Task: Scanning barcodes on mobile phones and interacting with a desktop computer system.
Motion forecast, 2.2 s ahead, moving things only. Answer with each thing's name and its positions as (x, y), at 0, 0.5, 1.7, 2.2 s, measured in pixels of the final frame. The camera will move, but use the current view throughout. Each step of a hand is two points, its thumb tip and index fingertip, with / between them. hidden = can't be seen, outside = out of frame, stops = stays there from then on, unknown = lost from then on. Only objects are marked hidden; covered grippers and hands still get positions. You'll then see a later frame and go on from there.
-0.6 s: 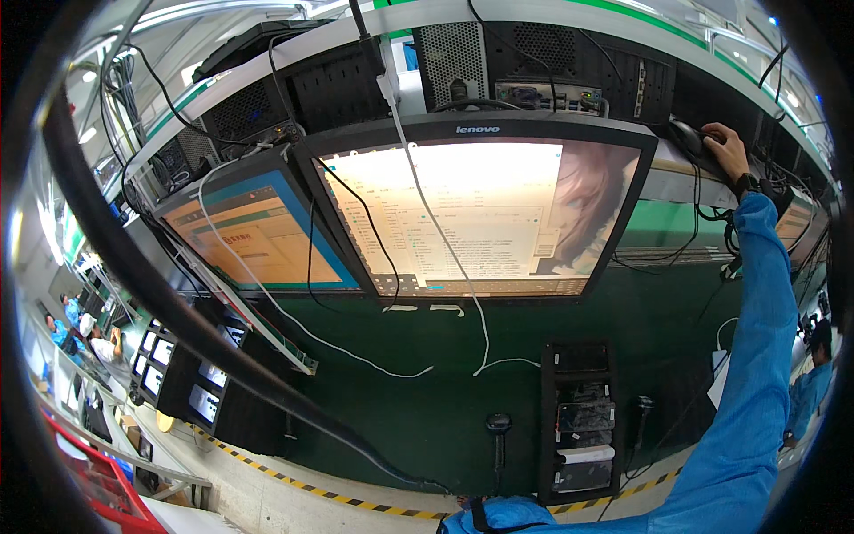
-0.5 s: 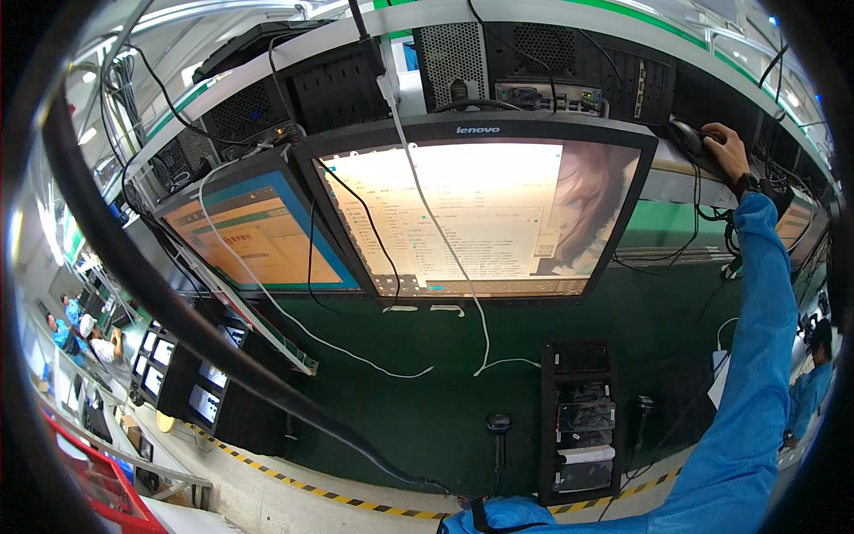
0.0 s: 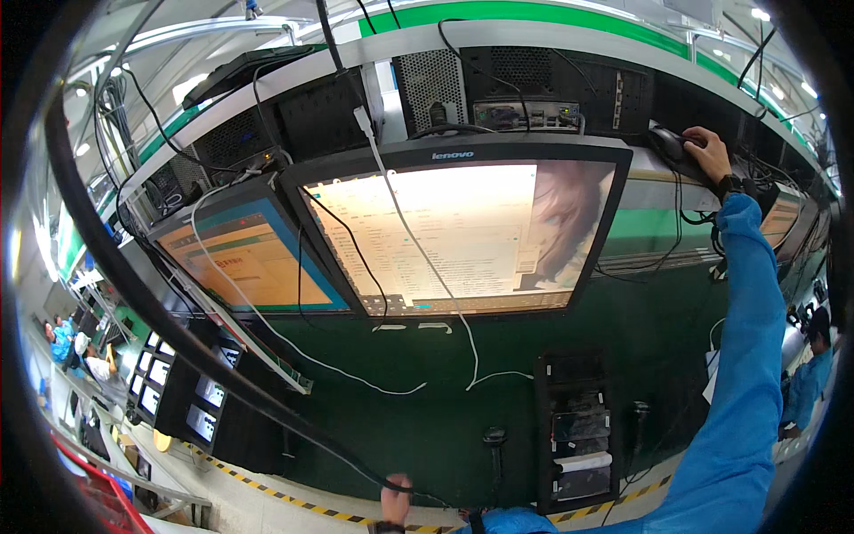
white USB cable: (442, 282) (443, 282) (385, 342) (388, 344)
left hand: (406, 481)/(405, 480) (487, 398)/(489, 389) (423, 459)/(425, 460) (425, 474)/(429, 475)

